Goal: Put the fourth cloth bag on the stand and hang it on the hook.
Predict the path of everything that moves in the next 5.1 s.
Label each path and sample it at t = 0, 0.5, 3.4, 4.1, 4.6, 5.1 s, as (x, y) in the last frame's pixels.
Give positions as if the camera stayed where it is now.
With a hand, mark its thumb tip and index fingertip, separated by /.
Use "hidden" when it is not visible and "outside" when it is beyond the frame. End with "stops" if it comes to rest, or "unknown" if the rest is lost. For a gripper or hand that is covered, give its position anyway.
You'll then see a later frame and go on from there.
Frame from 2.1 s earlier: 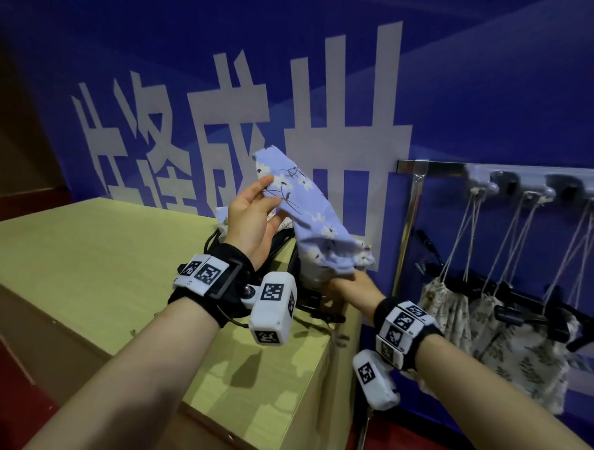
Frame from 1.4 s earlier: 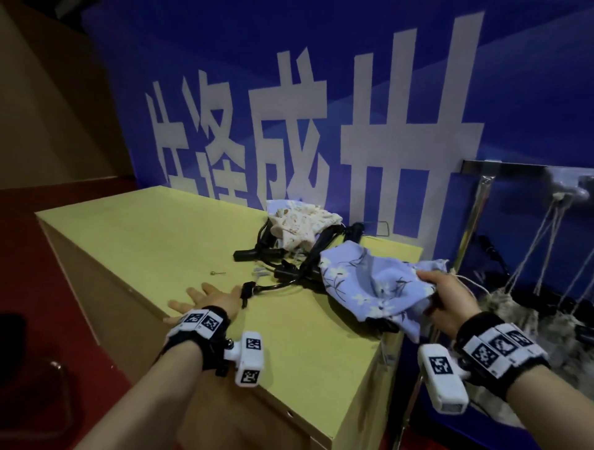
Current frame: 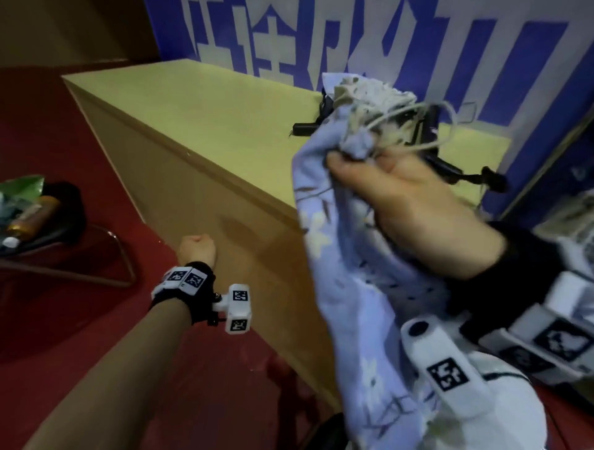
blue floral drawstring bag: (357, 288) (254, 361) (250, 307) (502, 157) outside (583, 287)
left hand: (201, 239)/(202, 243) (213, 318)/(216, 326) (246, 280)/(242, 285) outside outside (592, 197)/(585, 169)
right hand: (322, 157)/(328, 184) (260, 314)/(263, 327) (248, 308)/(249, 301) outside outside outside

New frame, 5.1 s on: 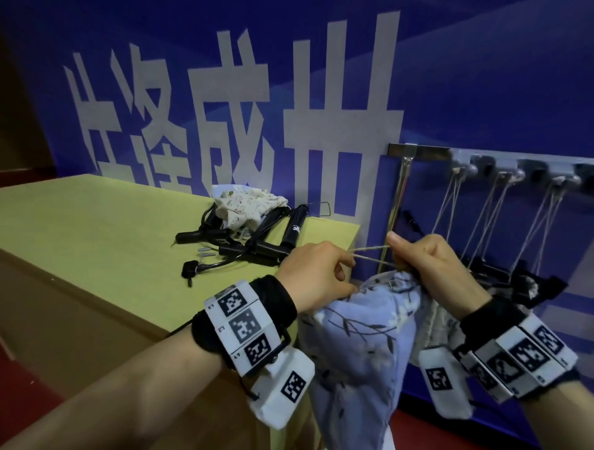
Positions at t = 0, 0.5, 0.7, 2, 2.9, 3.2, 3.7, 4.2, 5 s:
blue floral drawstring bag: (360, 357) (345, 363) (332, 373) (303, 338) (327, 333) (365, 346) (365, 310) (353, 326) (422, 333)
black hand pump: (293, 230) (293, 230) (293, 230) (295, 231) (363, 195) (434, 200) (524, 251) (477, 283) (455, 286)
left hand: (359, 282)/(357, 260) (320, 283)/(343, 253) (304, 285)/(344, 267) (273, 294)/(285, 275) (317, 275)/(327, 264) (341, 263)/(365, 275) (354, 270)/(369, 264) (346, 278)/(357, 253) (426, 281)/(451, 250)
right hand: (386, 234)/(434, 266) (370, 254)/(403, 298) (361, 314)/(380, 332) (294, 271)/(303, 257) (374, 211)/(376, 227) (474, 215)/(472, 240) outside (572, 276)/(571, 308) (468, 291)/(479, 331)

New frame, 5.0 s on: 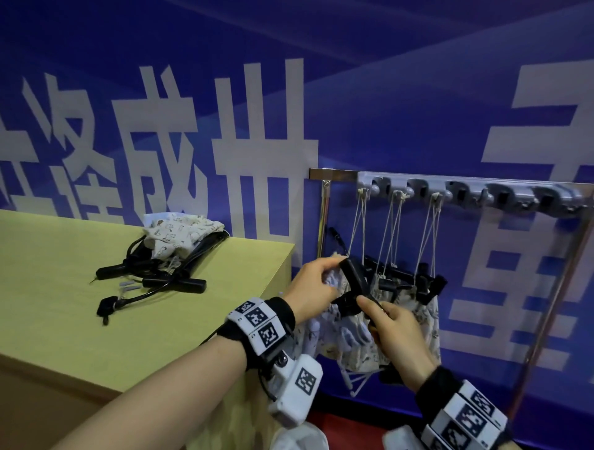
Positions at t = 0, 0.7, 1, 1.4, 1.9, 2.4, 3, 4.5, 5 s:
blue floral drawstring bag: (329, 339) (317, 357) (318, 355) (320, 357) (298, 353) (295, 358) (300, 366) (329, 383) (326, 388)
black hand pump: (353, 292) (342, 287) (342, 285) (332, 287) (320, 287) (314, 289) (312, 291) (357, 321) (355, 326)
left hand: (331, 290)/(350, 261) (331, 261)/(335, 266) (330, 253)/(335, 260) (313, 253)/(324, 261) (305, 252)/(313, 260) (298, 251)/(308, 262) (296, 252)/(309, 268) (322, 298)/(312, 318) (302, 307)/(306, 314)
right hand: (358, 296)/(370, 330) (422, 292)/(424, 293) (351, 335)/(345, 317) (359, 317)/(346, 303) (351, 312)/(351, 336) (368, 314)/(365, 322) (407, 297)/(405, 299) (377, 293)/(387, 319) (373, 295)/(371, 317)

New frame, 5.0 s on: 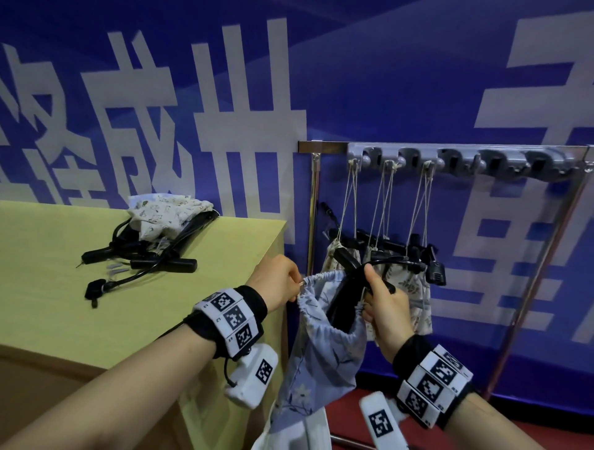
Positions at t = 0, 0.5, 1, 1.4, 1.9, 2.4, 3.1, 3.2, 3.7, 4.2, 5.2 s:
blue floral drawstring bag: (320, 357) (317, 352) (318, 346) (315, 357) (309, 341) (295, 347) (312, 322) (309, 318) (290, 366) (308, 366) (331, 354)
black hand pump: (348, 297) (346, 298) (347, 299) (339, 305) (356, 295) (376, 297) (381, 300) (371, 311) (366, 338) (360, 380) (361, 395)
left hand: (294, 281)/(299, 288) (297, 276)/(298, 276) (311, 271)/(316, 275) (307, 303)/(307, 303) (280, 259)/(281, 268) (269, 241)/(267, 245) (291, 235)/(296, 242) (297, 234)/(303, 243) (299, 286)/(306, 296) (317, 286)/(311, 295) (332, 315)/(335, 319)
right hand: (365, 266)/(363, 287) (363, 268)/(362, 290) (360, 272)/(371, 300) (353, 275)/(363, 301) (376, 271)/(362, 286) (399, 281)/(397, 304) (401, 280)/(399, 286) (392, 278)/(396, 288) (364, 310)/(364, 310) (315, 306)/(308, 298) (347, 306)/(347, 310)

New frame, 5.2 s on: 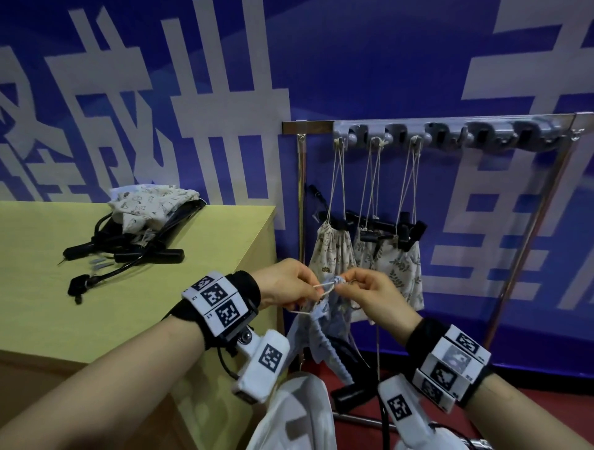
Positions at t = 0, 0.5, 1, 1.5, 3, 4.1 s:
blue floral drawstring bag: (320, 334) (317, 332) (318, 332) (313, 356) (355, 356) (489, 310)
black hand pump: (351, 371) (347, 370) (341, 372) (344, 346) (354, 333) (473, 266)
left hand: (321, 295)/(323, 299) (328, 288)/(322, 291) (333, 260)/(338, 271) (296, 214)/(299, 213) (353, 203)/(362, 208) (375, 205)/(385, 200)
right hand: (335, 286)/(335, 290) (330, 279)/(335, 290) (312, 288)/(312, 287) (321, 325)/(331, 333) (347, 235)/(333, 229) (500, 132)/(492, 129)

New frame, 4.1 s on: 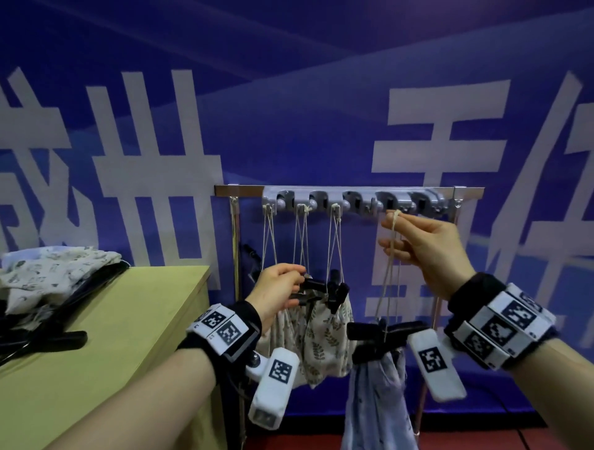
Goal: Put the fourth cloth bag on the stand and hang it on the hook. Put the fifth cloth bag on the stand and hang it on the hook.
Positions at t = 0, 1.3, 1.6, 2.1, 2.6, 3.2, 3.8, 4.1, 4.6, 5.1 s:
blue floral drawstring bag: (379, 404) (285, 324) (285, 324) (285, 324) (285, 324) (285, 324) (285, 324) (285, 324) hidden hidden
black hand pump: (381, 339) (342, 290) (342, 290) (342, 290) (342, 290) (342, 290) (342, 290) (342, 290) hidden hidden
cream patterned drawstring bag: (51, 276) (51, 276) (51, 276) (57, 269) (135, 234) (180, 299) (183, 334) (159, 346) (189, 373) (184, 377)
black hand pump: (70, 306) (70, 306) (70, 306) (70, 306) (70, 306) (70, 306) (70, 306) (70, 306) (56, 298) (69, 302)
left hand: (298, 275)/(308, 269) (183, 275)/(196, 271) (78, 272)/(92, 260) (36, 284)/(37, 282) (91, 207)/(106, 188) (139, 281)/(108, 245) (109, 342)/(135, 326) (93, 338)/(117, 333) (77, 347)/(96, 341) (92, 349)/(105, 334)
right hand: (390, 216)/(386, 211) (303, 185)/(303, 178) (177, 206)/(172, 210) (167, 262)/(162, 268) (146, 266)/(166, 240) (175, 220)/(161, 228) (171, 273)/(184, 291) (140, 266)/(149, 261) (46, 341)/(29, 324) (52, 343)/(49, 313)

